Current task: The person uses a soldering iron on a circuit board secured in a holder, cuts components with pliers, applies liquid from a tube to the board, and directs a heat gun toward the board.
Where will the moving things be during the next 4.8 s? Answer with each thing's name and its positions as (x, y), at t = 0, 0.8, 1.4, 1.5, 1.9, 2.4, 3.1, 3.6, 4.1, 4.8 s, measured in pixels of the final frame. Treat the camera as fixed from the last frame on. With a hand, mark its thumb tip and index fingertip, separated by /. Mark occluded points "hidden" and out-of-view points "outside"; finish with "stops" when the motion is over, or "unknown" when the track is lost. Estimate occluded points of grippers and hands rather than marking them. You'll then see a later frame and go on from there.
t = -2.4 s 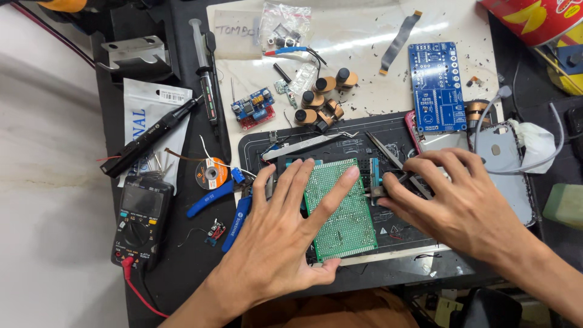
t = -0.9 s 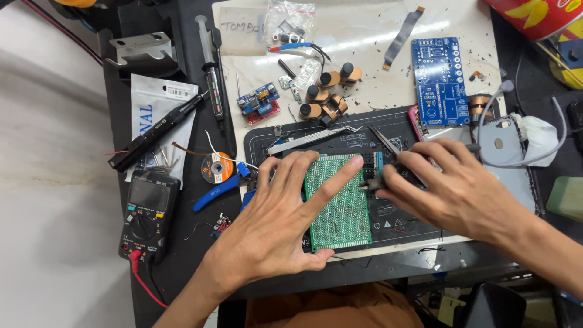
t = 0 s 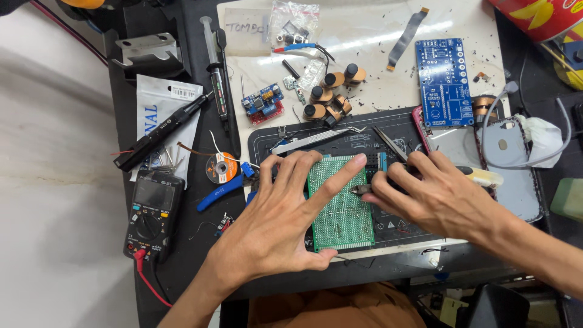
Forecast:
cutting pliers with black and green handles: (366, 190) (376, 185) (359, 190) (360, 190) (360, 189) (366, 188) (360, 191) (355, 191) (380, 175) (370, 186)
left hand: (335, 261)/(356, 159) (334, 260)/(354, 159) (337, 261)/(356, 159) (337, 261)/(355, 159) (336, 260)/(355, 160) (338, 261)/(356, 161) (340, 260)/(357, 162) (339, 262)/(355, 160) (339, 262)/(352, 161) (336, 253)/(363, 171)
right hand: (375, 203)/(381, 178) (386, 199)/(390, 169) (366, 205)/(376, 177) (369, 204)/(377, 177) (379, 200)/(371, 173) (377, 204)/(378, 171) (368, 204)/(373, 176) (373, 207)/(364, 178) (393, 191)/(389, 163) (382, 203)/(376, 169)

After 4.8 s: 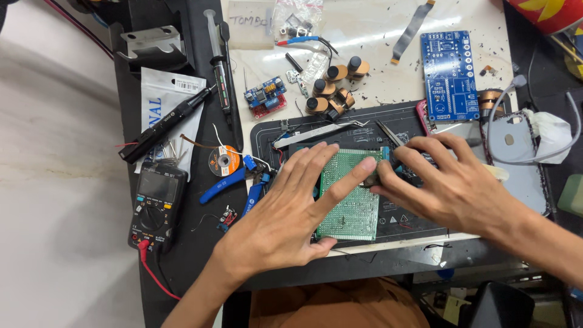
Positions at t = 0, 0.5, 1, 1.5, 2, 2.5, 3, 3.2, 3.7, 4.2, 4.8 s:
green perforated circuit board: (348, 195) (347, 187) (344, 183) (342, 185) (342, 186) (341, 186) (343, 191) (350, 187) (352, 196) (366, 224) (347, 207)
cutting pliers with black and green handles: (374, 180) (378, 172) (376, 175) (372, 182) (370, 184) (368, 184) (427, 146) (427, 168) (387, 167) (438, 215) (400, 205)
left hand: (339, 246)/(368, 162) (309, 213)/(316, 138) (339, 236)/(332, 162) (329, 233)/(326, 158) (323, 231)/(328, 160) (325, 231)/(325, 157) (329, 238)/(317, 154) (333, 236)/(304, 140) (328, 241)/(340, 185) (354, 282)/(388, 295) (323, 251)/(340, 212)
right hand: (387, 198)/(381, 163) (394, 187)/(381, 153) (395, 189)/(380, 157) (396, 189)/(374, 163) (391, 192)/(376, 168) (402, 178)/(375, 169) (413, 168)/(430, 140) (408, 182)/(423, 156) (394, 185)/(403, 155) (432, 218)/(440, 185) (405, 218)/(409, 185)

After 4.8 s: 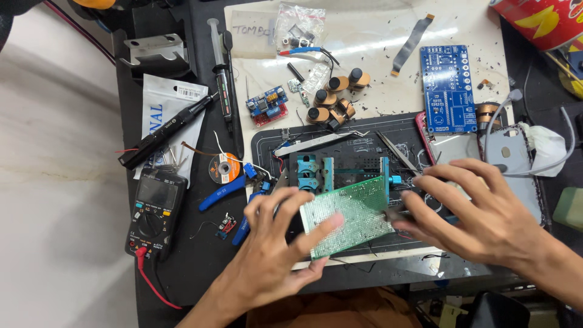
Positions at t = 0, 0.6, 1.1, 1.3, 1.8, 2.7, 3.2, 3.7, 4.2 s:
cutting pliers with black and green handles: (399, 215) (370, 190) (370, 197) (358, 199) (354, 199) (353, 197) (366, 193) (356, 204) (354, 204)
left hand: (322, 260)/(340, 223) (329, 264)/(316, 183) (328, 261)/(315, 178) (329, 261)/(317, 178) (330, 259)/(321, 182) stops
right hand: (404, 228)/(409, 195) (378, 209)/(380, 176) (377, 215)/(381, 184) (369, 215)/(370, 186) (370, 217)/(363, 186) (386, 204)/(355, 180) (381, 208)/(374, 178) (372, 219)/(367, 191) (378, 218)/(366, 192)

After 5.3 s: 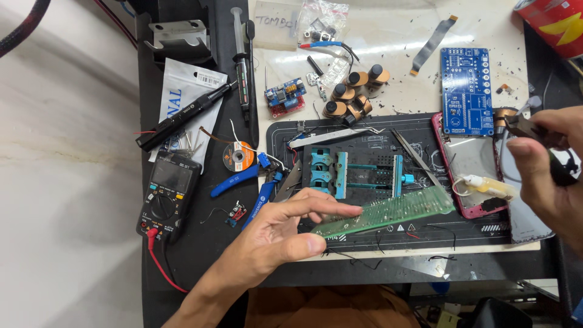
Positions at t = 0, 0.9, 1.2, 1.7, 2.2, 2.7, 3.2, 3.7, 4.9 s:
green perforated circuit board: (383, 212) (352, 186) stops
cutting pliers with black and green handles: (542, 141) (382, 209) (380, 208) (374, 207) (381, 199) (368, 202) (359, 200) (382, 196) (356, 196)
left hand: (317, 249)/(349, 215) (365, 235)/(333, 207) (367, 236)/(335, 209) (368, 236)/(338, 212) (364, 233)/(333, 213) (365, 235)/(334, 220) (366, 236)/(334, 220) (363, 232)/(336, 221) (363, 234)/(342, 226)
right hand: (506, 147)/(531, 140) (385, 225)/(397, 203) (382, 222)/(394, 202) (380, 225)/(387, 201) (384, 220)/(394, 200) (372, 219)/(381, 195) (375, 222)/(371, 195) (384, 210)/(399, 191) (365, 215)/(371, 191)

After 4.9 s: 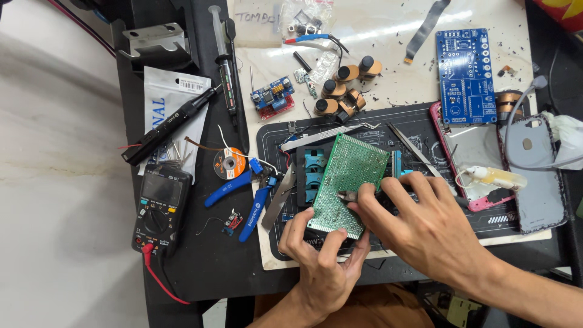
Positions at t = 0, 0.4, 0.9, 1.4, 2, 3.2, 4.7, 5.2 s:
green perforated circuit board: (348, 186) (349, 185) (349, 185) (353, 185) (360, 196) (342, 188) (341, 179) (349, 185)
cutting pliers with black and green handles: (353, 196) (367, 193) (351, 200) (361, 200) (433, 210) (382, 211) (404, 199) (512, 150)
left hand: (364, 233)/(339, 229) (364, 232)/(338, 231) (365, 233)/(338, 233) (363, 231)/(342, 231) (366, 254)/(303, 233) (364, 233)/(325, 224) (346, 231)/(325, 204) (326, 234)/(297, 189)
right hand: (363, 216)/(368, 190) (369, 209)/(381, 190) (358, 218)/(366, 193) (363, 215)/(379, 204) (422, 222)/(439, 195) (388, 229)/(399, 205) (406, 215)/(420, 190) (487, 145)/(505, 140)

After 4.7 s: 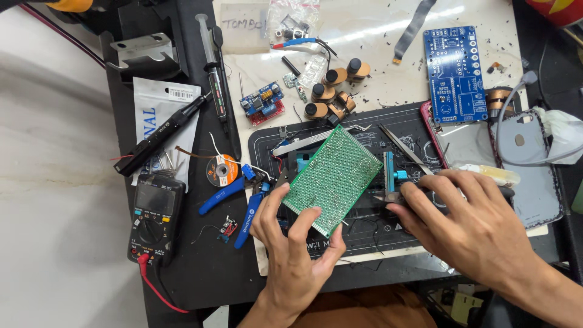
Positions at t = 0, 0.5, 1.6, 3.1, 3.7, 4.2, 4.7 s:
green perforated circuit board: (332, 180) (339, 187) (346, 202) (338, 189) (339, 183) (337, 177) (337, 178)
cutting pliers with black and green handles: (395, 198) (500, 146) (517, 130) stops
small needle-tip bottle of yellowish liquid: (492, 174) (492, 174) (485, 188) (410, 191) (477, 202) (480, 207) (476, 207)
left hand: (339, 232)/(316, 206) (317, 237)/(287, 193) (320, 257)/(295, 194) (321, 237)/(315, 198) (314, 218)/(288, 159) (308, 204)/(280, 150) (309, 208)/(280, 150)
right hand: (398, 215)/(411, 189) (476, 142)/(493, 136) (471, 195)/(481, 165) (416, 210)/(426, 185) (493, 218)/(488, 206) stops

